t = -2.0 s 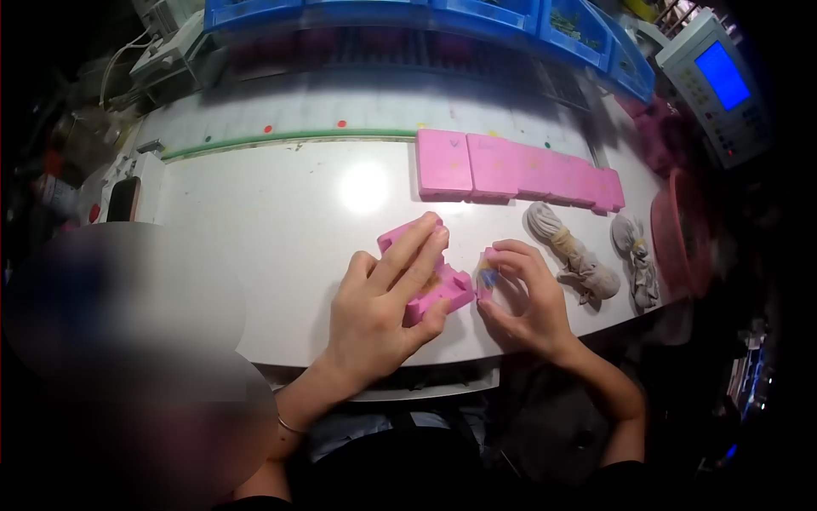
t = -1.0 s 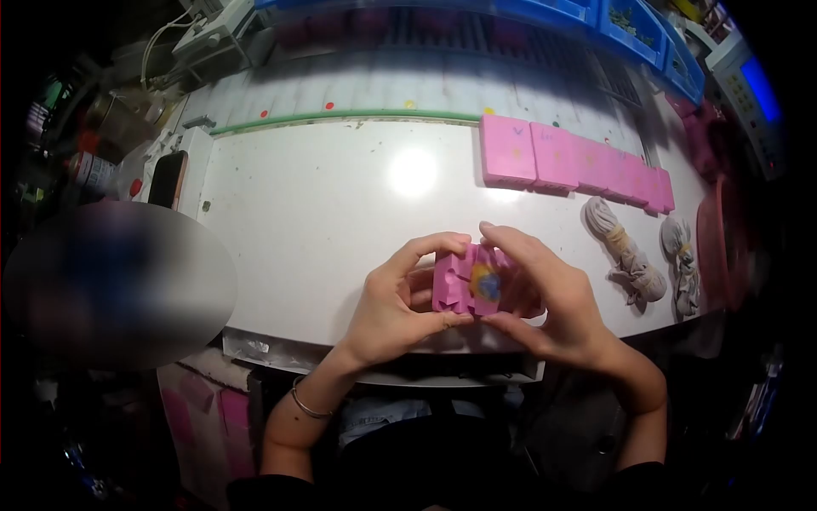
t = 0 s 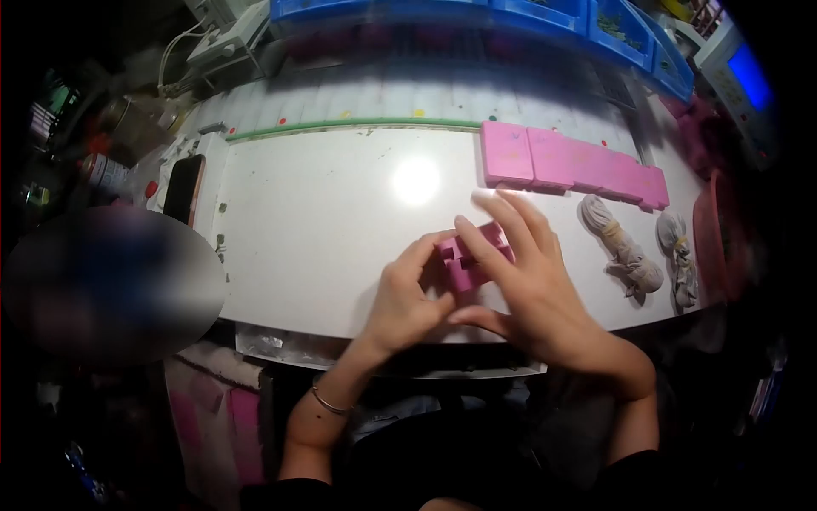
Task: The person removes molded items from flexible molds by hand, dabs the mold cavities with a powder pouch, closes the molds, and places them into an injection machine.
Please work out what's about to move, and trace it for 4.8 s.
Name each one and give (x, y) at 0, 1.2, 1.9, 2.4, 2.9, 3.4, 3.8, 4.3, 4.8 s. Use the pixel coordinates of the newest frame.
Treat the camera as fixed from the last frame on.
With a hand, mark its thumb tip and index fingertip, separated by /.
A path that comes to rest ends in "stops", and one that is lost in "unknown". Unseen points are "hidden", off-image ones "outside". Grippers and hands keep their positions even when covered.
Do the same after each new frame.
small bright pink mold: (474, 257) (263, 112) (228, 87) (161, 131) hidden hidden hidden hidden hidden
pale pink mold: hidden hidden hidden (168, 402) (202, 382) (442, 275) (428, 268) (423, 251) (435, 237)
left hand: (467, 290)/(456, 234) (248, 112)/(265, 117) (230, 87)/(216, 87) (108, 325)/(110, 328) (210, 374)/(193, 371) (439, 310)/(427, 241) (415, 289)/(398, 232) (419, 263)/(411, 230) (430, 248)/(424, 227)
right hand: (470, 303)/(470, 221) (463, 233)/(450, 206) (462, 231)/(444, 217) (452, 241)/(437, 239) (461, 255)/(446, 250) (424, 296)/(422, 214) (477, 260)/(451, 208) (443, 284)/(426, 248) (439, 247)/(438, 224)

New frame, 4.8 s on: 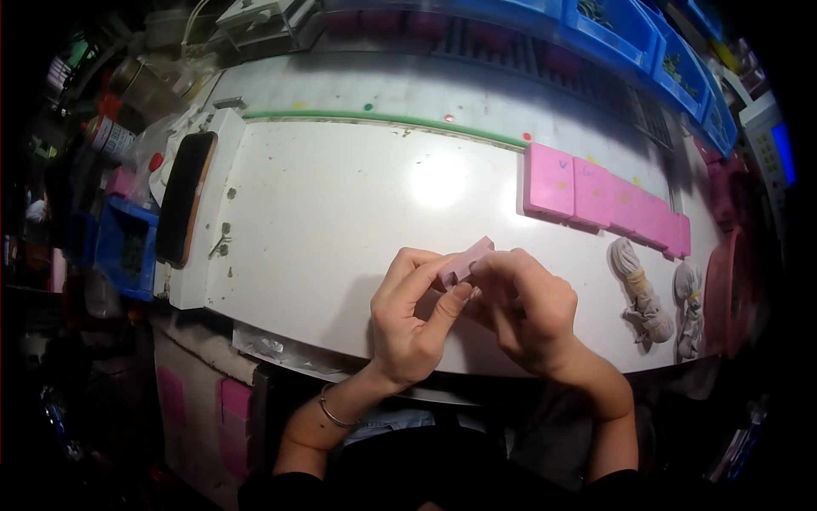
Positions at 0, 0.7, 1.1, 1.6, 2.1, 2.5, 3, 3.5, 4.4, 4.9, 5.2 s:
pale pink mold: (467, 266) (491, 269) (499, 278) (471, 273) (502, 314) (452, 337) (490, 364) (478, 316) (467, 336) (470, 333) (470, 343)
green wax ring: hidden hidden hidden hidden (510, 318) (476, 344) (482, 321) (488, 297) (489, 317) (488, 310) (492, 319)
left hand: (466, 284)/(462, 259) (496, 284)/(492, 255) (502, 289)/(500, 260) (451, 260)/(448, 233) (483, 306)/(496, 275) (428, 277)/(438, 265) (495, 311)/(502, 288) (458, 266)/(513, 291) (466, 297)/(489, 332) (468, 283)/(498, 316) (477, 291)/(503, 329)
right hand: (476, 284)/(482, 264) (510, 280)/(525, 259) (525, 268)/(536, 244) (498, 293)/(500, 279) (519, 303)/(513, 298) (490, 315)/(463, 322) (509, 368)/(507, 341) (459, 406)/(461, 394) (514, 301)/(517, 290) (515, 309)/(516, 293) (510, 318)/(517, 308)

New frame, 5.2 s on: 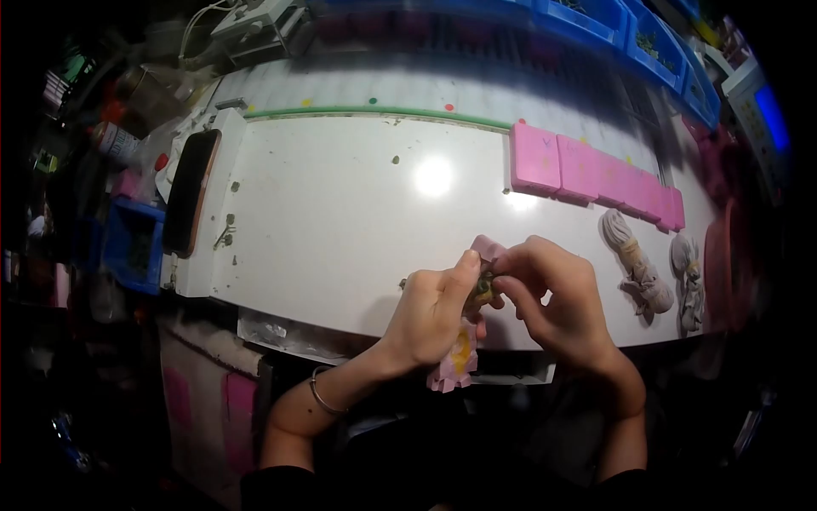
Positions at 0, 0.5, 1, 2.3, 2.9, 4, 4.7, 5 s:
pale pink mold: (467, 314) (460, 297) (469, 287) (495, 288) (515, 287) (496, 356) (485, 318) (488, 319)
green wax ring: (485, 282) (523, 288) stops
large tied cloth powder pouch: (636, 264) (636, 264) (628, 256) (555, 270) (587, 267) (587, 267) (582, 257) (565, 267)
left hand: (467, 253)/(497, 295) (440, 228)/(482, 263) (449, 218)/(492, 250) (474, 208)/(510, 234) (522, 277)/(500, 210) (504, 287)/(524, 241) (465, 213)/(514, 260) (468, 215)/(519, 273)
right hand: (503, 280)/(508, 269) (549, 284)/(557, 278) (633, 276)/(628, 231) (529, 294)/(505, 267) (537, 292)/(536, 241) (532, 249)/(495, 271) (572, 282)/(565, 230) (552, 292)/(529, 252)

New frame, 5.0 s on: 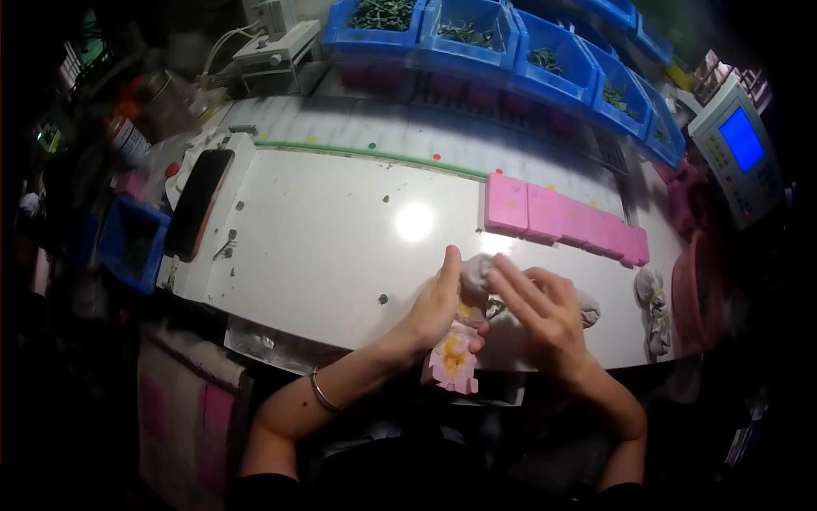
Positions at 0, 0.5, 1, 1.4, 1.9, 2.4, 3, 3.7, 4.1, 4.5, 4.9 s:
pale pink mold: (460, 335) (457, 330) (452, 324) (454, 328) (482, 310) (466, 312) (326, 172) (322, 182) (331, 186) (338, 186) (341, 184)
large tied cloth powder pouch: (527, 291) (522, 300) (526, 308) (536, 298) (539, 305) stops
left hand: (445, 245)/(487, 297) (442, 236)/(485, 276) (436, 246)/(456, 254) (439, 250)/(470, 267) (444, 283)/(487, 264) (480, 336)/(490, 268) (288, 147)/(328, 157) (300, 169)/(321, 168) (317, 167)/(331, 167) (321, 173)/(338, 171) (325, 173)/(340, 178)
right hand: (516, 312)/(495, 275) (503, 327)/(487, 286) (503, 331)/(488, 293) (503, 300)/(501, 268) (476, 343)/(492, 300) (467, 334)/(479, 290) (502, 274)/(498, 244) (731, 203)/(733, 189) (739, 204)/(740, 192) stops

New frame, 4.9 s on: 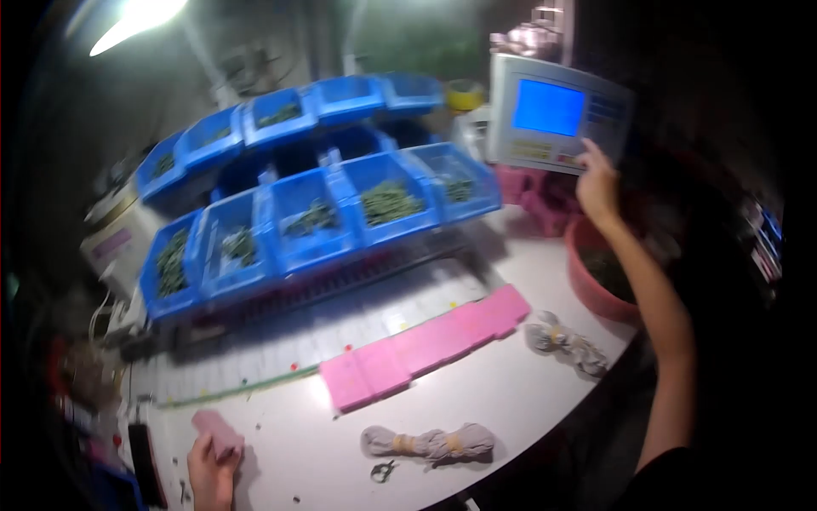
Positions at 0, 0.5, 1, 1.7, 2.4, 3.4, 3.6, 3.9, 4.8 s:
pale pink mold: (218, 432) (140, 362) (148, 354) hidden hidden hidden hidden hidden hidden
row of pink molds: hidden hidden hidden (274, 300) (283, 302) (273, 305) (281, 302) (235, 371) hidden
left hand: (202, 431)/(217, 427) (143, 360)/(139, 362) (147, 354)/(146, 356) (219, 297)/(213, 291) (248, 292)/(235, 272) (209, 276)/(239, 280) (243, 320)/(243, 301) (227, 421)/(193, 372) unknown
right hand: (591, 171)/(580, 160) (585, 177)/(579, 172) (487, 232)/(470, 221) (341, 261)/(348, 252) (321, 267)/(327, 244) (318, 290)/(321, 260) (316, 309)/(315, 270) (305, 375)/(261, 327) unknown

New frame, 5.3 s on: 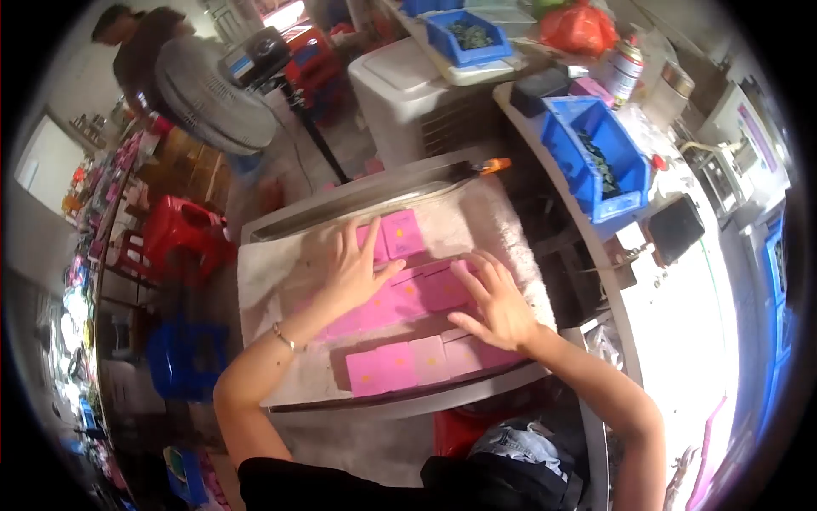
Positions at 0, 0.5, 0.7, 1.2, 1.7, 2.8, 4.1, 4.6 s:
square pink mold with writing: (402, 234) (402, 226) (532, 246) (724, 362) (727, 342) (716, 434) (702, 446) (714, 455)
square pink mold with yellow spot: (368, 244) (378, 235) (507, 267) (722, 350) (721, 329) (704, 377) stops
left hand: (397, 271)/(373, 224) (381, 255)/(384, 198) (499, 297)/(531, 212) (699, 379)/(738, 331) (704, 359)/(737, 311) (723, 425)/(716, 404) (726, 418)/(702, 445) unknown
right hand: (453, 320)/(460, 266) (660, 414)/(677, 397) (672, 433)/(701, 419) (689, 405)/(719, 391) (693, 384)/(696, 363) (699, 447)/(745, 419) (716, 440)/(721, 432) (721, 435)/(705, 439)

